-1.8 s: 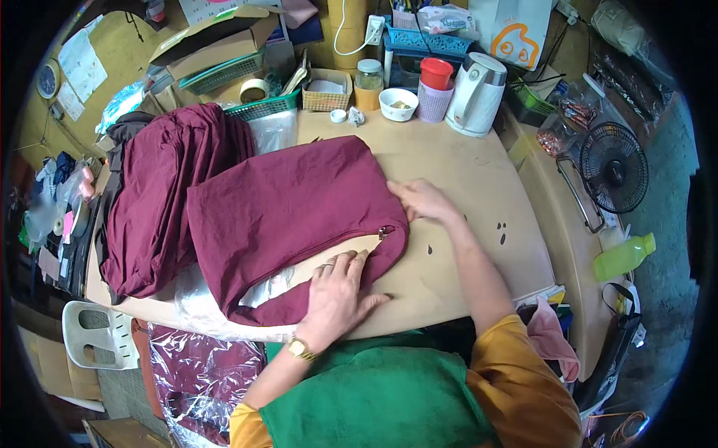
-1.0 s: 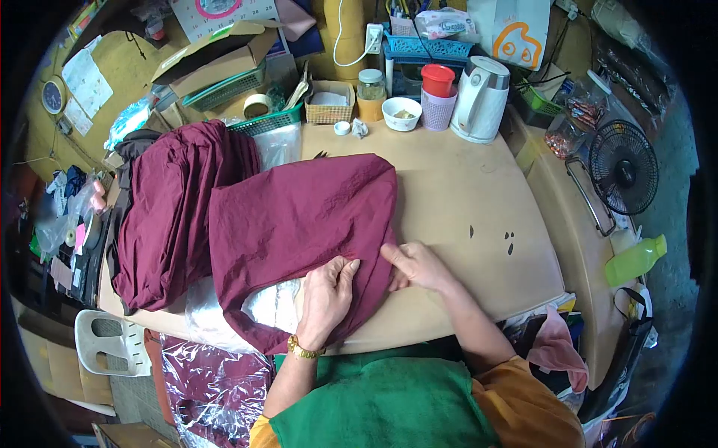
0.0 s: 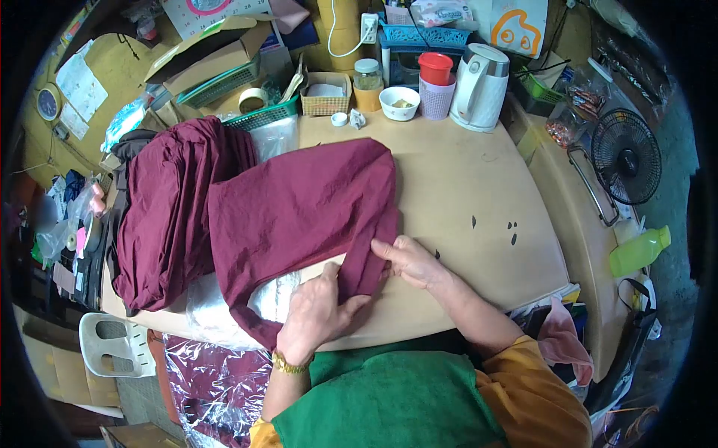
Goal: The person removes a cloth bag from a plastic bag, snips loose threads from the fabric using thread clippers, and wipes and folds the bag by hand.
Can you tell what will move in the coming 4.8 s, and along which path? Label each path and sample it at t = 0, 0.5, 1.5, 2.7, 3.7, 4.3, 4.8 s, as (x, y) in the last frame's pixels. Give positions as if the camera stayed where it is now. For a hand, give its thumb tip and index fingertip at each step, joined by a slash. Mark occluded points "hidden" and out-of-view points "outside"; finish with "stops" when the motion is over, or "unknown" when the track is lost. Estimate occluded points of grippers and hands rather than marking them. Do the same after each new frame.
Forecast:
maroon cloth shoulder bag: (301, 208) (299, 206) (297, 206) (305, 200) (314, 206) (314, 202) (308, 201)
left hand: (365, 291)/(337, 285) (357, 254)/(336, 242) (348, 220)/(337, 232) (363, 246)/(344, 253) (361, 269)/(352, 271) (360, 277)/(340, 279) (331, 282)/(317, 287)
right hand: (373, 241)/(360, 248) (371, 242)/(364, 244) (368, 239)/(385, 254) (385, 224)/(372, 230) (383, 242)/(371, 227) (362, 273)/(355, 263) (357, 315)/(356, 288)

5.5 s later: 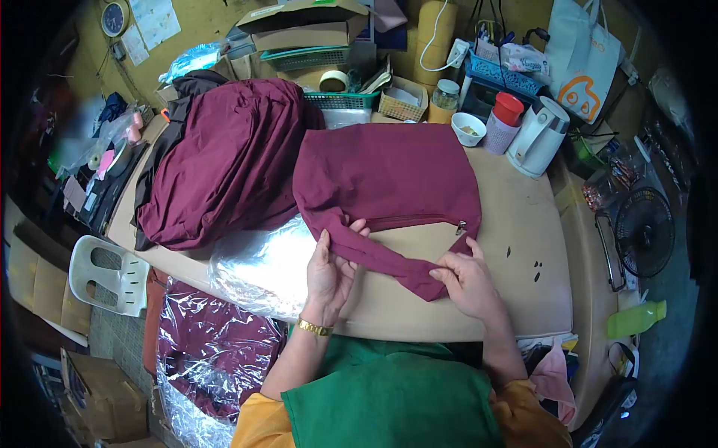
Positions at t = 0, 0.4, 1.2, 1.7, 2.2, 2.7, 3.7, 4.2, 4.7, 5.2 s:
maroon cloth shoulder bag: (387, 179) (390, 187) (386, 186) (389, 185) (391, 184) (382, 197) (404, 232) (408, 224) (405, 226) (396, 231)
left hand: (321, 229)/(348, 220) (334, 248)/(367, 244) (359, 270)/(360, 269) (361, 263)/(370, 257) (355, 258)/(368, 254) (290, 243)/(300, 235) (320, 172)/(319, 184) (364, 291)/(367, 263) (363, 312)/(349, 282) (343, 300)/(329, 300)
right hand: (435, 271)/(441, 273) (379, 258)/(391, 252) (348, 238)/(360, 239) (348, 233)/(359, 236) (357, 222)/(368, 225) (460, 263)/(465, 266) (475, 174)/(472, 179) (464, 280)/(477, 264) (482, 296)/(484, 275) (458, 285)/(472, 288)

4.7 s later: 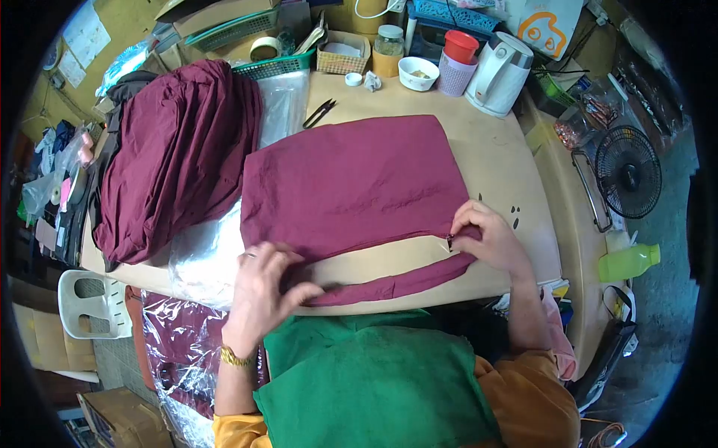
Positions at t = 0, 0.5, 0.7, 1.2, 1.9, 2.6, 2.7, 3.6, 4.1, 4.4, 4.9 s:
maroon cloth shoulder bag: (350, 188) (343, 194) (330, 197) (340, 193) (351, 214) (318, 39) outside (366, 195) (355, 200) (356, 197) (349, 206)
left hand: (318, 294)/(297, 262) (299, 281)/(285, 283) (380, 279)/(355, 235) (414, 303)/(406, 301) (255, 181)/(255, 188) (142, 97)/(148, 91) (135, 129)/(135, 114) (284, 239)/(265, 217) (253, 227)/(250, 239) (264, 240)/(261, 235) (280, 254)/(279, 255)
right hand: (454, 254)/(454, 231) (426, 245)/(442, 246) (397, 256)/(410, 252) (443, 233)/(445, 212) (409, 141)/(411, 143) (514, 28)/(507, 21) (561, 45)/(554, 40) (461, 180)/(460, 182) (445, 185)/(448, 196) (446, 196)/(449, 193) (464, 180)/(458, 181)

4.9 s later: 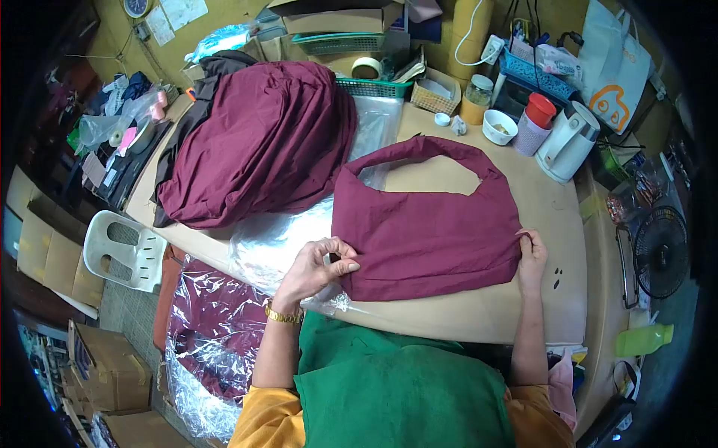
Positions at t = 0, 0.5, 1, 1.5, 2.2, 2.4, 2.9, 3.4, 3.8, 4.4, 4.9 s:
maroon cloth shoulder bag: (426, 235) (425, 235) (426, 238) (425, 235) (435, 234) (444, 230) (438, 235) (416, 238) (423, 248) (424, 251) (417, 244)
left hand: (359, 261)/(356, 262) (364, 268)/(356, 257) (366, 262)/(354, 256) (361, 255)/(346, 255) (377, 229)/(373, 237) (355, 250)/(348, 243) (361, 269)/(346, 266) (325, 227)/(327, 230) (328, 235)/(321, 225) (364, 269)/(355, 237) (337, 275)/(337, 274)
right hand: (523, 236)/(518, 235) (520, 237)/(518, 236) (520, 242)/(521, 242) (521, 240)/(524, 243) (420, 249)/(449, 203) (382, 231)/(393, 224) (370, 215)/(382, 222) (485, 238)/(500, 248) (523, 266)/(531, 267) (508, 268)/(522, 240) (505, 291)/(504, 290)

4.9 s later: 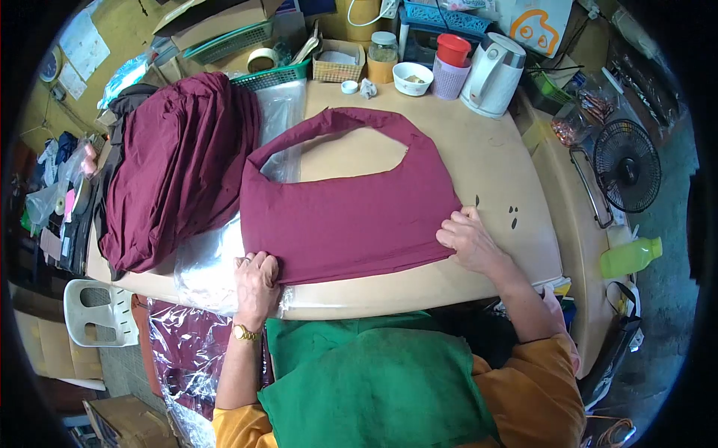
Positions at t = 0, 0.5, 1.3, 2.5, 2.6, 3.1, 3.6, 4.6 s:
maroon cloth shoulder bag: (348, 222) (365, 215) (357, 216) (357, 240) (359, 237) (347, 244) stops
small crumpled white wiping cloth: (368, 88) (368, 88) (368, 88) (368, 88) (368, 88) (368, 88) (366, 91) (344, 204)
left hand: (274, 277)/(271, 276) (291, 281)/(286, 255) (303, 290)/(307, 264) (290, 192)/(278, 181) (285, 191)/(275, 184) unknown
right hand: (454, 246)/(452, 246) (469, 224)/(462, 210) (448, 250)/(449, 219) (387, 213)/(395, 173) (391, 216)/(396, 178) (398, 246)/(389, 212) (368, 101)/(363, 97) (355, 220)/(348, 212)

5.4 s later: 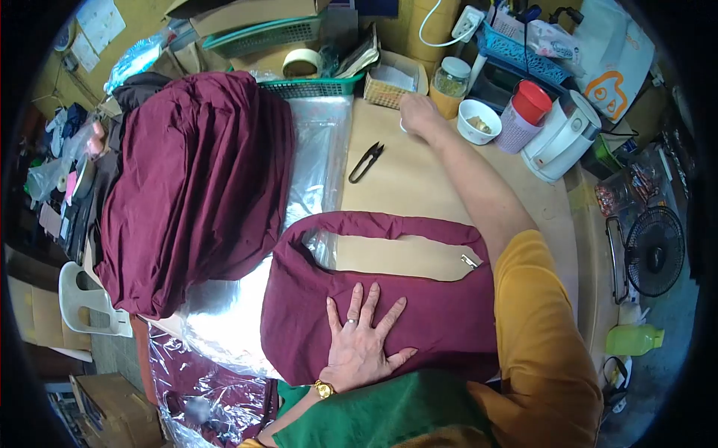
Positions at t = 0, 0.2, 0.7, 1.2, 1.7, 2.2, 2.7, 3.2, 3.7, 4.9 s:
maroon cloth shoulder bag: (384, 319) (384, 319) (384, 319) (384, 319) (384, 319) (384, 319) (384, 319) (384, 319) (384, 319) (382, 338)
small crumpled white wiping cloth: (397, 291) (399, 291) (403, 292) (401, 281) (375, 279) (377, 281) (394, 286) (375, 287) (402, 295) (394, 298)
small white bottle cap: (405, 125) (396, 127) (362, 135) stops
right hand: (404, 105)/(404, 106) (408, 110)/(406, 112) (417, 297)/(413, 293) (412, 292)/(406, 284) (387, 285)/(380, 280) (386, 290)/(384, 285) (399, 291)/(397, 286) (387, 285)/(384, 281) (406, 293)/(403, 289) (400, 304)/(400, 305)

